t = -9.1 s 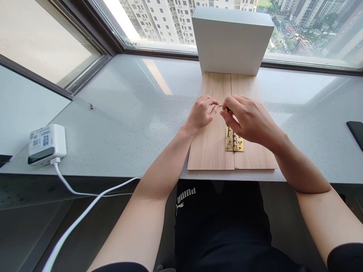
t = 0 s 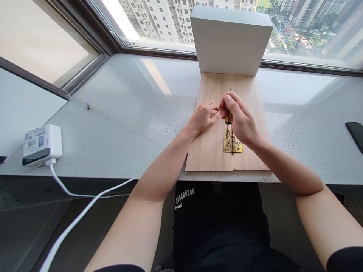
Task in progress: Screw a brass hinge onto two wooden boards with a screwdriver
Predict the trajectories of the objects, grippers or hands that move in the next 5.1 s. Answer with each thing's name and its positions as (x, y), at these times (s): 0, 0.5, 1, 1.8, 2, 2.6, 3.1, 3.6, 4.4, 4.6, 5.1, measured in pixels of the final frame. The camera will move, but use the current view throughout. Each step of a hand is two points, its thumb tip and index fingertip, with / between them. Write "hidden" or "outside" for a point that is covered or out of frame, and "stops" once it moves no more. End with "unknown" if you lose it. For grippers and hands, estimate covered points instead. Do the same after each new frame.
right hand: (219, 90)/(224, 111) (210, 100)/(221, 105) (215, 108)/(229, 114) (229, 109)/(230, 110) (230, 112)/(230, 113) (226, 112)/(228, 117) (228, 111)/(230, 114) (231, 112)/(226, 112) (224, 109)/(228, 112) (225, 110)/(228, 112) (221, 113)/(224, 111)

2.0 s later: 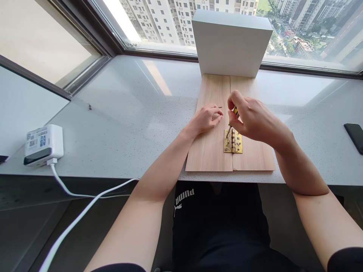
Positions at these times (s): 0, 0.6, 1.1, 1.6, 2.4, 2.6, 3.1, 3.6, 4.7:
left hand: (219, 117)/(222, 119) (219, 117)/(222, 119) (218, 118)/(222, 119) (219, 118)/(222, 120) (234, 122)/(232, 127) (235, 122)/(229, 127) (240, 126)/(225, 121) (234, 127)/(227, 130) unknown
right hand: (230, 113)/(231, 114) (226, 113)/(228, 118) (228, 112)/(231, 115) (231, 113)/(226, 113) (224, 110)/(229, 113) (225, 111)/(228, 113) (221, 114)/(224, 112) (226, 114)/(225, 113) (229, 111)/(228, 113)

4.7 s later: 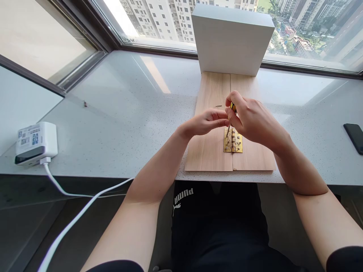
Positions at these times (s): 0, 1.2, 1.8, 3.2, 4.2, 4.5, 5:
right hand: (229, 110)/(228, 112) (226, 111)/(227, 116) (226, 110)/(226, 114) (226, 111)/(224, 116) (225, 115)/(221, 115) (220, 111)/(222, 114) (225, 113)/(223, 114)

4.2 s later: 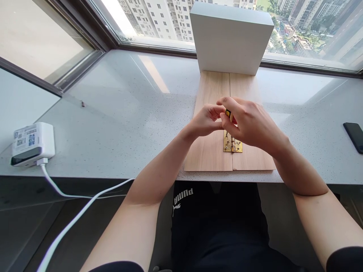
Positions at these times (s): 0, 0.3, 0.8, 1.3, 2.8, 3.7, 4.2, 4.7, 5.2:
yellow and black screwdriver: (228, 116) (231, 114) (230, 115) (228, 115) (228, 114) (232, 115) (233, 115) stops
left hand: (238, 130)/(227, 126) (240, 130)/(224, 122) (236, 127)/(227, 120) (233, 126)/(229, 123) (240, 127)/(227, 121) (238, 128)/(233, 118) (238, 128)/(231, 120) (227, 141)/(222, 135) (227, 137)/(220, 137)
right hand: (224, 114)/(220, 114) (219, 111)/(222, 113) (225, 113)/(223, 114) (225, 110)/(223, 115) (227, 115)/(226, 116) (228, 114)/(230, 113) (228, 115)/(232, 113) (232, 114)/(233, 113) (231, 118)/(230, 113)

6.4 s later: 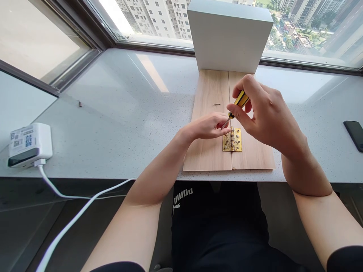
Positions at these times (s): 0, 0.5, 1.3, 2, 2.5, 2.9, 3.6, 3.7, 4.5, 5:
yellow and black screwdriver: (237, 107) (248, 93) (243, 111) (242, 117) (234, 123) (235, 122) (229, 127) (226, 132) hidden hidden
small brass screw: (223, 128) (216, 110) (213, 111) stops
left hand: (230, 131)/(219, 130) (217, 110)/(218, 111) (213, 107)/(215, 104) (200, 103)/(202, 103) (202, 103)/(203, 103) stops
right hand: (232, 106)/(233, 104) (238, 88)/(244, 85) (239, 110)/(241, 106) (238, 114)/(243, 116) (230, 122)/(236, 124) (231, 120)/(236, 123) (225, 129)/(226, 131) (219, 130)/(225, 134) (196, 150)/(230, 145) (200, 126)/(215, 144)

